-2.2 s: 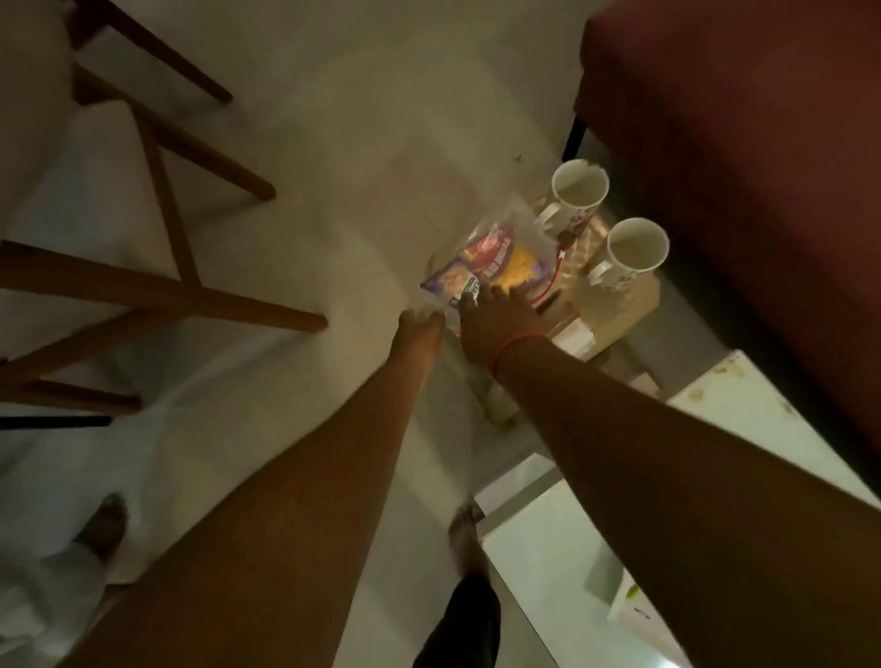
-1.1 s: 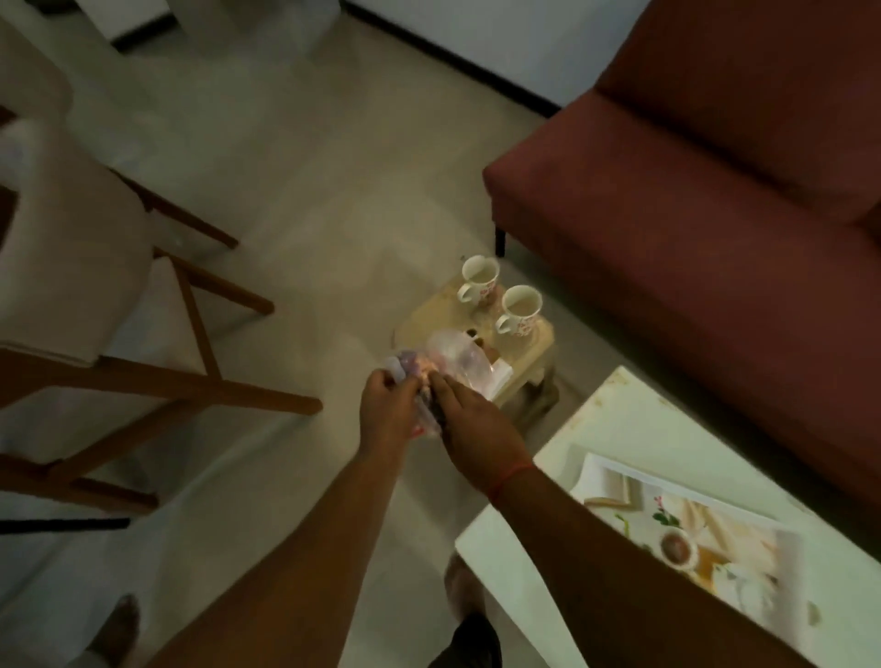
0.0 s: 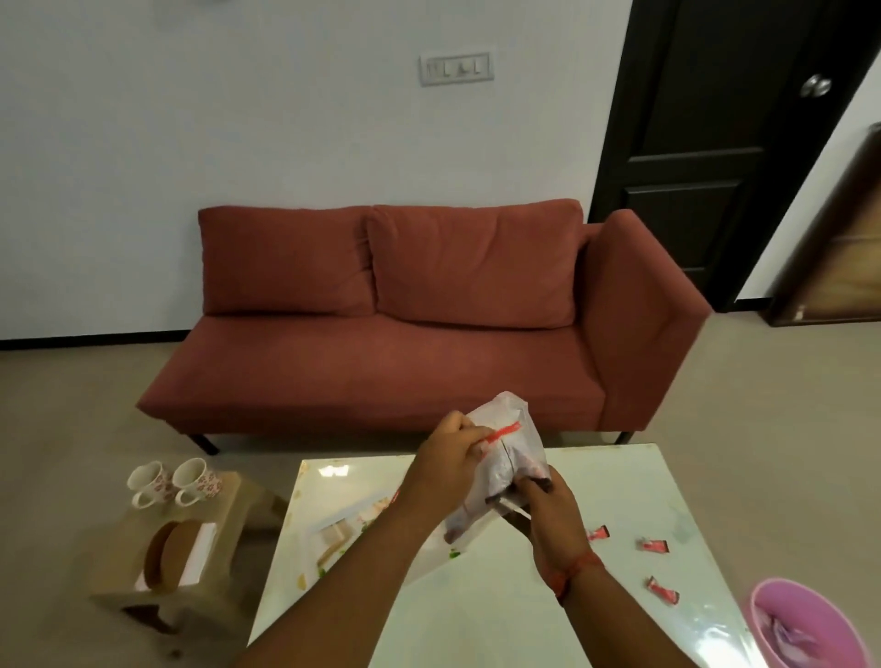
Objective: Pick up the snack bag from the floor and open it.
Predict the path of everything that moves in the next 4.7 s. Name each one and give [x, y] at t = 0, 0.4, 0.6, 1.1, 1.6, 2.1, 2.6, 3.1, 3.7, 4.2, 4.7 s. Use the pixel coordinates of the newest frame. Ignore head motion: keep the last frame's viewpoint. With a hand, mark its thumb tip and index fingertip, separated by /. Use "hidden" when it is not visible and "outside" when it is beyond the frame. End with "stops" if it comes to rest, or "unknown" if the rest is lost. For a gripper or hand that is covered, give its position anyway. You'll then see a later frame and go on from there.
clear zip bag with red seal: [498, 459] [454, 499] [427, 502] [451, 486] [459, 461] [400, 453] [418, 459] [380, 397] [358, 401] [380, 394] [422, 431]
red and yellow aloo bhujia packet: hidden [477, 518] [445, 521] [483, 528] [476, 494] [464, 496] [451, 498] [408, 478] [361, 455] [395, 438] hidden
salted peanuts packet: [314, 545] [429, 533] [399, 531] [436, 520] [427, 506] [411, 501] [392, 495] [349, 471] [298, 444] [337, 424] hidden
left hand: [489, 436]/[490, 433] [430, 401]/[444, 399] [431, 416]/[447, 416] [393, 445]/[390, 420] [377, 413]/[379, 419] [399, 379]/[403, 396] [380, 365]/[378, 387] [299, 328]/[308, 346] [304, 307]/[315, 320] [327, 299]/[339, 308] [381, 349]/[340, 322]
right hand: [518, 473]/[512, 461] [515, 530]/[518, 512] [489, 482]/[504, 434] [479, 405]/[469, 412] [547, 378]/[537, 389] [415, 383]/[411, 360] [392, 371]/[395, 369] [477, 358]/[478, 356] [458, 355]/[462, 348] [415, 348]/[433, 362] [430, 364]/[443, 379]

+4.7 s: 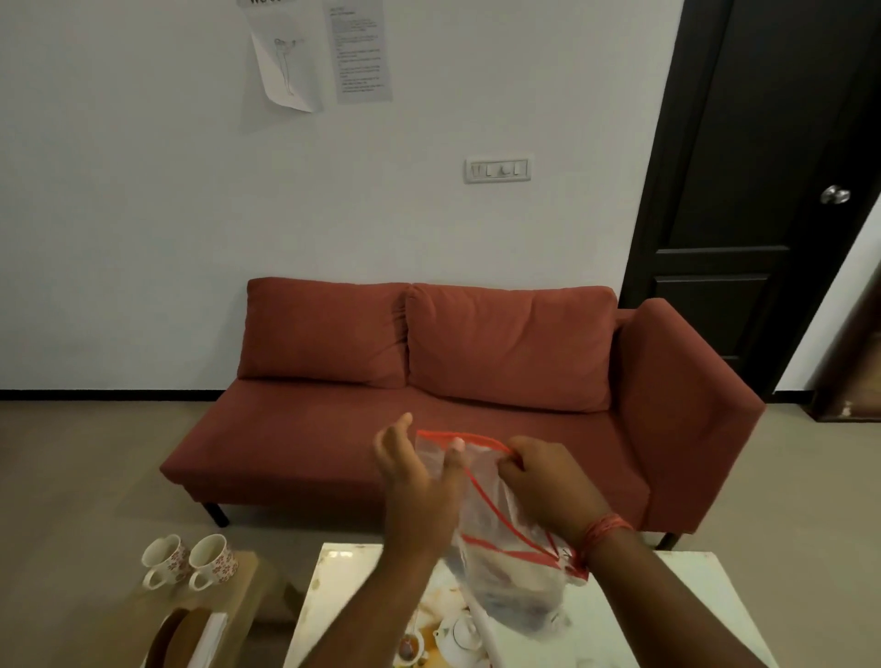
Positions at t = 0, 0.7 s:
left hand: [457, 442]/[413, 411] [483, 486]/[467, 460]

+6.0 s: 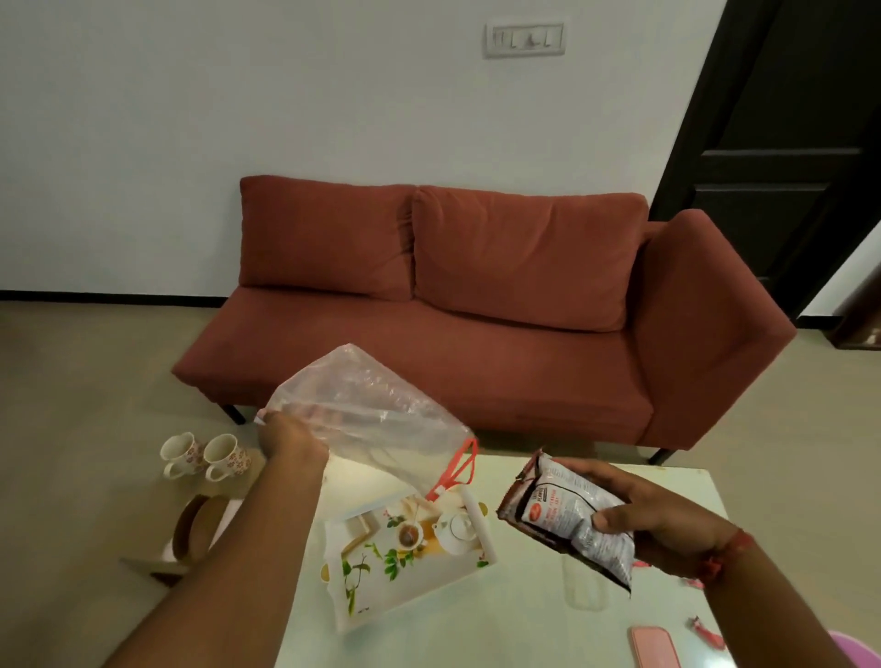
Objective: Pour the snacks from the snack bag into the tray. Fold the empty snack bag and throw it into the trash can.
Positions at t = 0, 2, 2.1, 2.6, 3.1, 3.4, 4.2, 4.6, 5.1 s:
clear zip bag with red seal: [374, 416] [390, 453] [396, 459] [560, 539] [567, 563] [545, 570] [497, 533] [457, 512] [512, 459]
red and yellow aloo bhujia packet: [530, 503] [452, 541] stops
salted peanuts packet: [575, 521] [416, 540] stops
left hand: [263, 386]/[248, 398] [280, 453]/[310, 445] [291, 448]/[318, 443] [507, 506]/[494, 475] [496, 508]/[498, 501] [479, 494]/[488, 497] [420, 438]/[432, 436] [349, 410]/[353, 402] [378, 359]/[386, 350]
right hand: [590, 529]/[551, 469] [488, 465]/[491, 450] [506, 451]/[493, 450] [551, 453]/[548, 455] [588, 447]/[582, 446] [540, 470]/[531, 450] [512, 473]/[523, 480] [557, 456]/[567, 466] [619, 347]/[602, 351]

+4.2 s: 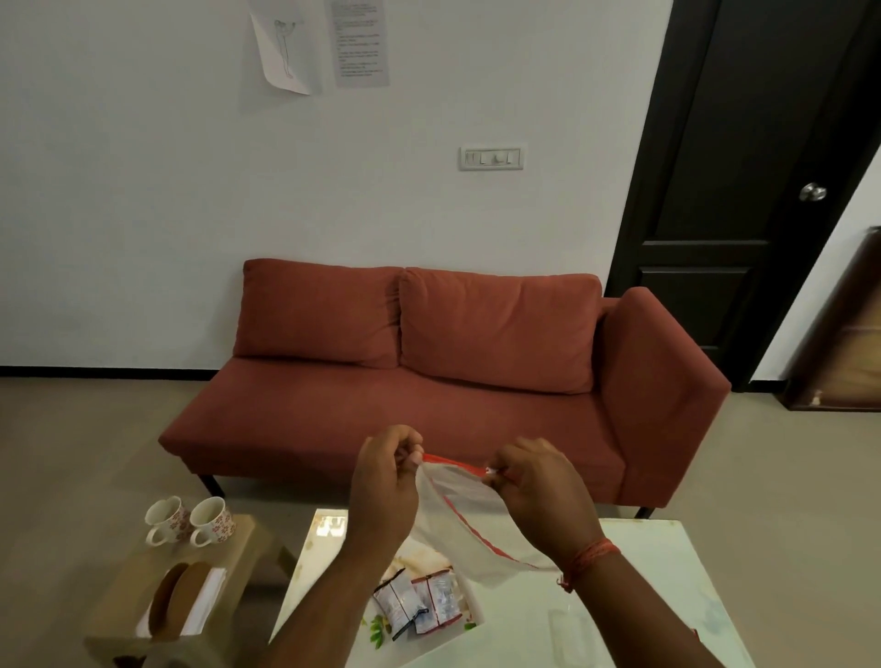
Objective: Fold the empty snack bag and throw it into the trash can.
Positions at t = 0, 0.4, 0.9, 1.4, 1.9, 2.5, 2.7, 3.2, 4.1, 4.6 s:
clear zip bag with red seal: [475, 523] [443, 505] [483, 451] [486, 460] [495, 450] [465, 429] [456, 456] [412, 408] [406, 437] [588, 456]
left hand: [413, 450]/[423, 444] [355, 433]/[360, 423] [381, 387]/[385, 387] [429, 431]/[437, 445] [431, 442]/[433, 422] [400, 390]/[403, 399] [441, 393]/[442, 403] [422, 401]/[422, 394] [408, 414]/[413, 416] [519, 462]/[541, 453]
right hand: [486, 477]/[494, 480] [521, 466]/[527, 469] [559, 375]/[547, 380] [527, 468]/[535, 440] [543, 451]/[540, 434] [537, 413]/[544, 414] [487, 438]/[493, 405] [465, 401]/[462, 395] [519, 453]/[493, 444] [609, 501]/[611, 473]

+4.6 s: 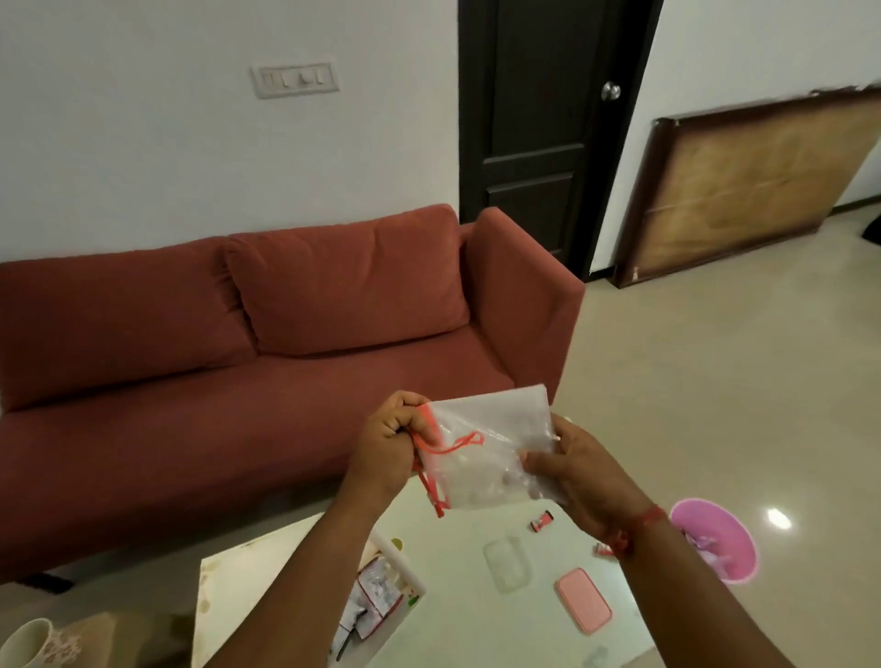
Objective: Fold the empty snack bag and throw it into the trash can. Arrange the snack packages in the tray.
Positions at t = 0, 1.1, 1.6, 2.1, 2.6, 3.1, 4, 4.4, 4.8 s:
clear zip bag with red seal: [489, 448] [724, 513] [721, 495] [676, 515] hidden hidden hidden hidden hidden
red and yellow aloo bhujia packet: [377, 592] [377, 592] [377, 592] [377, 592] [377, 592] [367, 596] [387, 584] stops
left hand: [412, 455]/[433, 441] [608, 521]/[605, 509] [612, 507]/[601, 494] [462, 546]/[429, 514] [318, 655]/[293, 617] [357, 654]/[351, 622] [367, 596]/[371, 604] [378, 603]/[379, 590] [340, 632]/[333, 622]
right hand: [517, 463]/[511, 428] [731, 535]/[732, 522] [700, 516]/[706, 510] [516, 519]/[527, 486] [384, 618]/[377, 568] [378, 599]/[362, 583] [404, 557]/[403, 559] [416, 552]/[411, 549] [358, 592]/[346, 578]

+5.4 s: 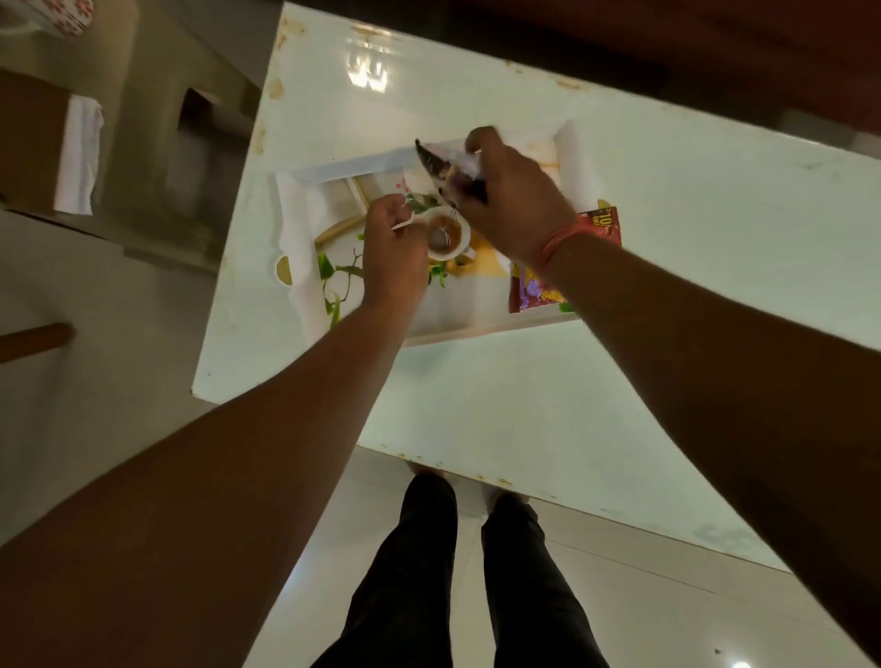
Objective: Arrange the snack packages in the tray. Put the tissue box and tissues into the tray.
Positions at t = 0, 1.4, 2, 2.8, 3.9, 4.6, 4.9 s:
salted peanuts packet: [452, 171] [564, 171] [555, 167] [548, 164] [590, 194] stops
wooden tissue holder: [30, 145] [30, 145] [30, 145] [30, 145] hidden [64, 126] [227, 171]
left hand: [419, 229]/[414, 198] [569, 141]/[613, 96] [523, 204]/[538, 180] [500, 216]/[484, 165] outside outside [69, 79]/[170, 127]
right hand: [460, 190]/[471, 150] [587, 144]/[602, 142] [605, 137]/[619, 137] [589, 182]/[622, 120] [8, 135]/[52, 79] outside [140, 129]/[163, 133]

